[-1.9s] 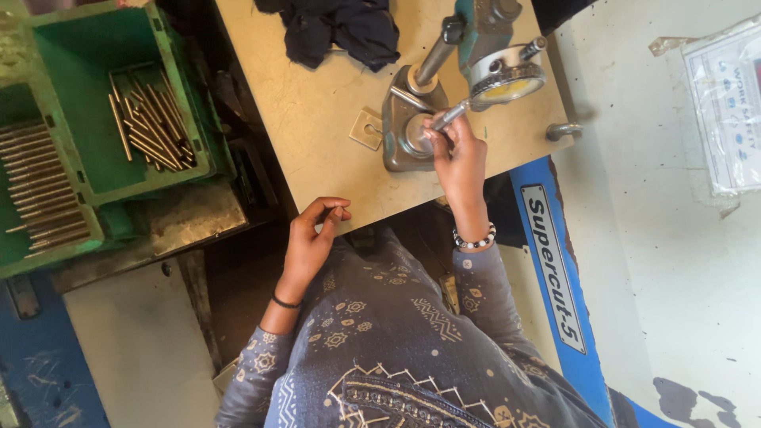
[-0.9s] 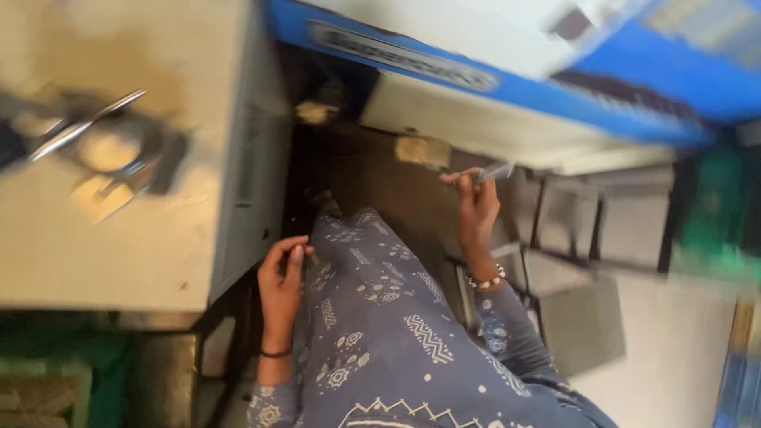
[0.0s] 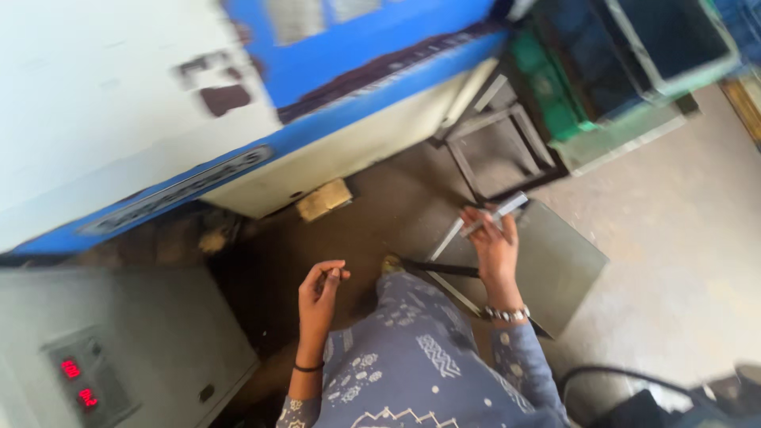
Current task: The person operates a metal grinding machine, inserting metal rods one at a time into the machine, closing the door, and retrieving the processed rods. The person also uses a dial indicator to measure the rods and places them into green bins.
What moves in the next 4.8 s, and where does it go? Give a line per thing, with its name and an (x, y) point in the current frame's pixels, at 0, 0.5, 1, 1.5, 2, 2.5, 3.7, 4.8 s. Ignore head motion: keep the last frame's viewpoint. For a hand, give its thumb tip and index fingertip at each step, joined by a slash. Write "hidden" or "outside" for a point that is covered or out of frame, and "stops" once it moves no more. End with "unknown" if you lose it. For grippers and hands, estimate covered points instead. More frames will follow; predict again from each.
shiny machined metal rod: (493, 214) (534, 146) (722, 20) (612, 78) (615, 45) (615, 45) hidden hidden
left hand: (334, 272)/(341, 265) (413, 187)/(418, 183) (445, 69)/(450, 72) (455, 52)/(458, 54) (498, 54)/(500, 55) (508, 82)/(510, 77) (345, 271)/(339, 264) outside
right hand: (488, 217)/(486, 206) (532, 153)/(522, 155) (715, 45)/(711, 48) (608, 97)/(615, 106) (601, 58)/(603, 71) (613, 44)/(621, 53) (355, 267)/(333, 260) outside

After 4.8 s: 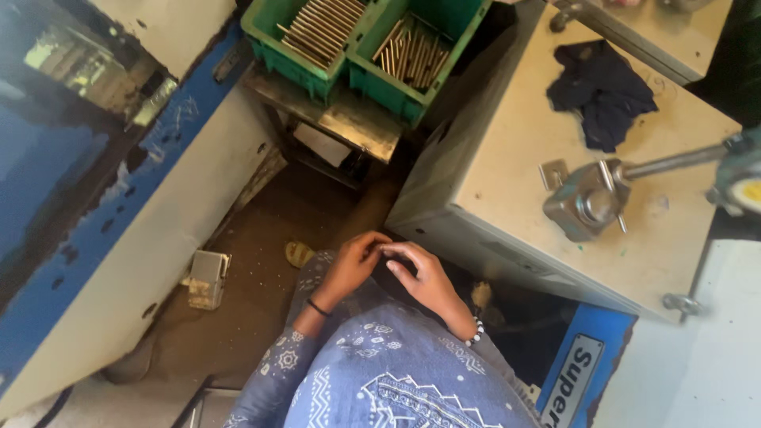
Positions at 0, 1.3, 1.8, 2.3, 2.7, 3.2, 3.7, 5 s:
dull steel rod: hidden hidden (394, 18) (401, 29) (341, 67) (68, 102) (46, 173) (42, 202)
left hand: (379, 253)/(386, 243) (294, 147)/(286, 133) (304, 170)/(295, 159) (312, 160)/(305, 152) (218, 120)/(191, 107) outside (12, 72)/outside outside
right hand: (389, 268)/(389, 255) (371, 72)/(390, 17) (375, 5)/outside outside (332, 10)/(319, 22) outside (4, 172)/(11, 182) (27, 217)/(52, 218)

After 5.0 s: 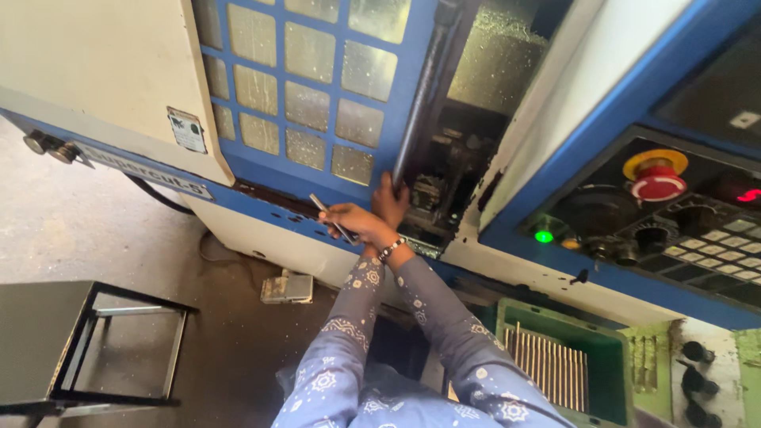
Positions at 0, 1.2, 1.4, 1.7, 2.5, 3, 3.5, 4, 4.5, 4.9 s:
dull steel rod: (332, 219) (344, 202) (340, 207) (330, 207) (333, 207) (333, 207) (335, 213) (339, 209) (340, 204) (337, 201)
blue sliding machine door with windows: (312, 71) (324, 62) (333, 67) (366, 82) (369, 84) (333, 68) (319, 73) (320, 72) (318, 99) (315, 111)
left hand: (404, 183)/(394, 180) (415, 190)/(403, 179) (414, 192)/(403, 182) (413, 190)/(403, 184) (412, 190)/(403, 187) (417, 190)/(410, 190) (416, 196)/(406, 187) (422, 200)/(412, 188) stops
right hand: (321, 215)/(322, 224) (334, 207)/(333, 207) (330, 211)/(332, 210) (325, 214)/(327, 213) (330, 214)/(331, 211) (331, 203)/(330, 223) (333, 201)/(333, 224) (336, 187)/(330, 213) (345, 179)/(333, 202) (339, 181)/(331, 199)

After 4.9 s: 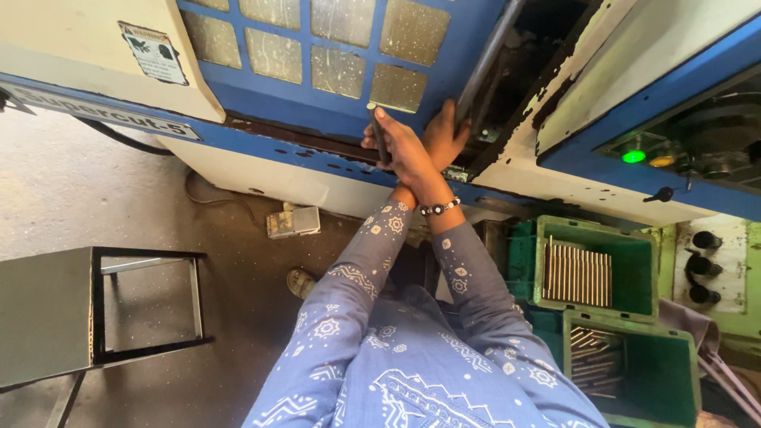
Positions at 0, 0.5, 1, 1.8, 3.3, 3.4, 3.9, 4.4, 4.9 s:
dull steel rod: (379, 136) (371, 132) (372, 136) (380, 137) (403, 145) (403, 142) (411, 136) (404, 137) (392, 131)
blue sliding machine door with windows: (339, 14) (335, 10) (336, 5) outside outside outside outside outside outside
left hand: (468, 121)/(456, 108) (467, 123)/(453, 107) (467, 121)/(453, 109) (466, 123)/(453, 110) (456, 117)/(442, 106) (454, 117)/(440, 105) (449, 118)/(434, 107) (454, 117)/(439, 108) (463, 117)/(456, 113)
right hand: (382, 110)/(369, 133) (371, 119)/(365, 133) (368, 121)/(363, 135) (381, 116)/(371, 134) (407, 122)/(391, 139) (410, 119)/(393, 133) (400, 132)/(396, 132) (393, 136)/(391, 131) (383, 127)/(381, 128)

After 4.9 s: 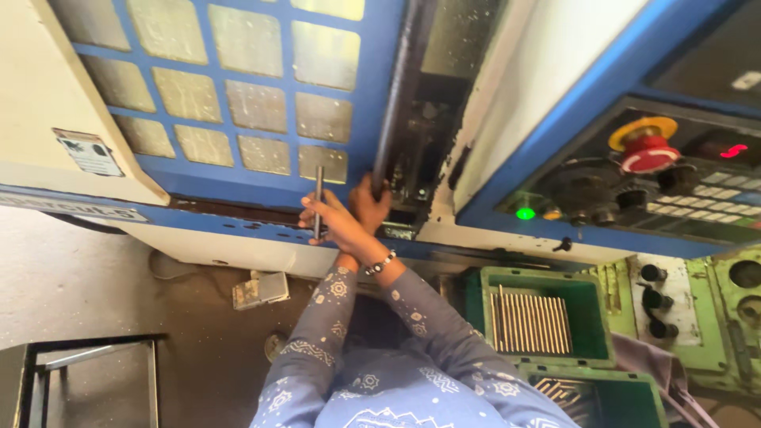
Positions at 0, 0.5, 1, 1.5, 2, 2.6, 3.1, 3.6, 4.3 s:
dull steel rod: (317, 203) (302, 187) (312, 177) (324, 185) (322, 190) (323, 182) (314, 188) stops
blue sliding machine door with windows: (244, 59) (269, 54) (260, 56) (255, 61) (262, 62) stops
right hand: (306, 201)/(309, 200) (293, 178)/(299, 185) (302, 171)/(304, 176) (317, 178)/(318, 184) (319, 180)/(315, 187) (315, 174)/(313, 180) (307, 185)/(307, 194) stops

